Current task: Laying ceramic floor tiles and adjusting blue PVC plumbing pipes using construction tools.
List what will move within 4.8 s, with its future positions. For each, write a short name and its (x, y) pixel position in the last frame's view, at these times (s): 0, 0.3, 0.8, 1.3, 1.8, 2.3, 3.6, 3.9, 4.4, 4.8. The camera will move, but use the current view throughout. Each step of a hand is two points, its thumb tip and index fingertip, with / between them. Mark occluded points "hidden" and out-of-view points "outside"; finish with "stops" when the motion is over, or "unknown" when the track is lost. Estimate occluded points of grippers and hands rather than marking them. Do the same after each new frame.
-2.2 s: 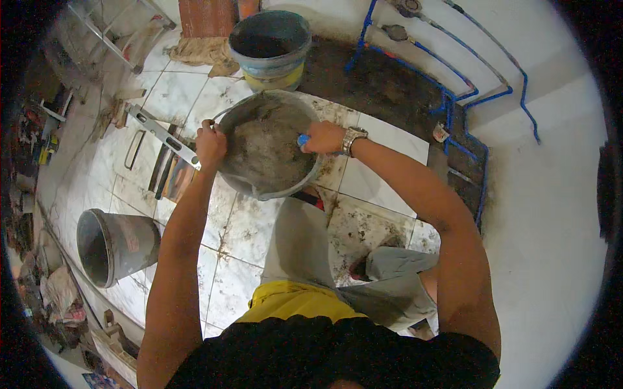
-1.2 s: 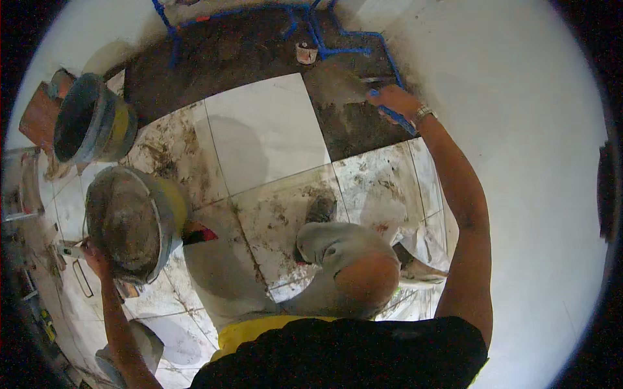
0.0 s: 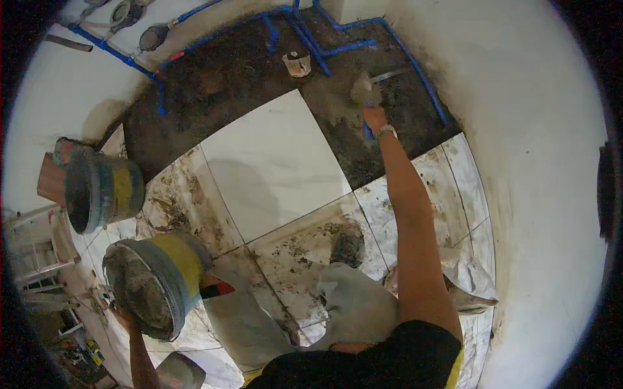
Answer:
blue-handled trowel: (367, 102) (346, 112) (338, 114) (362, 104) (392, 94) (391, 101) (136, 270) (160, 280) (161, 284) (144, 283)
right hand: (359, 110)/(363, 112) (348, 121)/(354, 118) (347, 122)/(351, 117) (366, 115)/(371, 114) (391, 108)/(402, 100) (390, 120)/(398, 113) (137, 268)/(130, 256) (166, 283)/(162, 270) (167, 289)/(171, 275) (149, 287)/(157, 275)

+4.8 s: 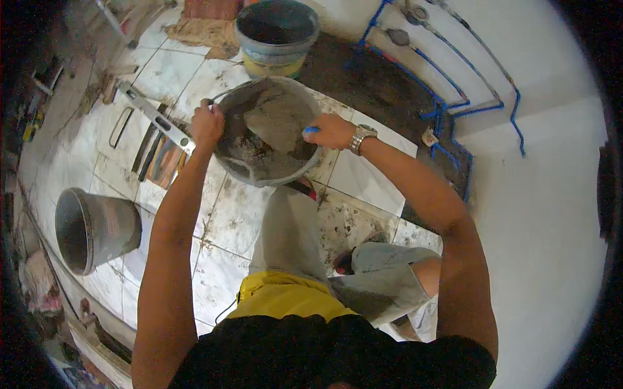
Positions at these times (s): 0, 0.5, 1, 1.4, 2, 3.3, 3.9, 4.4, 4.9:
blue-handled trowel: (300, 129) (394, 128) (462, 196) (462, 193) (448, 200) (441, 188) (447, 195) (293, 104) (311, 111)
grey and yellow mortar bucket: (268, 132) (253, 132) (231, 135) (218, 138) (215, 138) (216, 135) (251, 131) (266, 133) (270, 131)
left hand: (216, 105)/(209, 103) (203, 106)/(196, 101) (191, 109)/(181, 104) (186, 109)/(173, 103) (181, 107)/(172, 102) (182, 105)/(171, 101) (204, 119)/(204, 113) (216, 107)/(211, 104) (219, 105)/(212, 105)
right hand: (308, 137)/(319, 138) (403, 139)/(402, 144) (465, 196)/(465, 204) (456, 198)/(460, 200) (443, 206)/(444, 208) (439, 196)/(442, 198) (442, 199)/(448, 197) (311, 112)/(309, 100) (330, 119)/(328, 107)

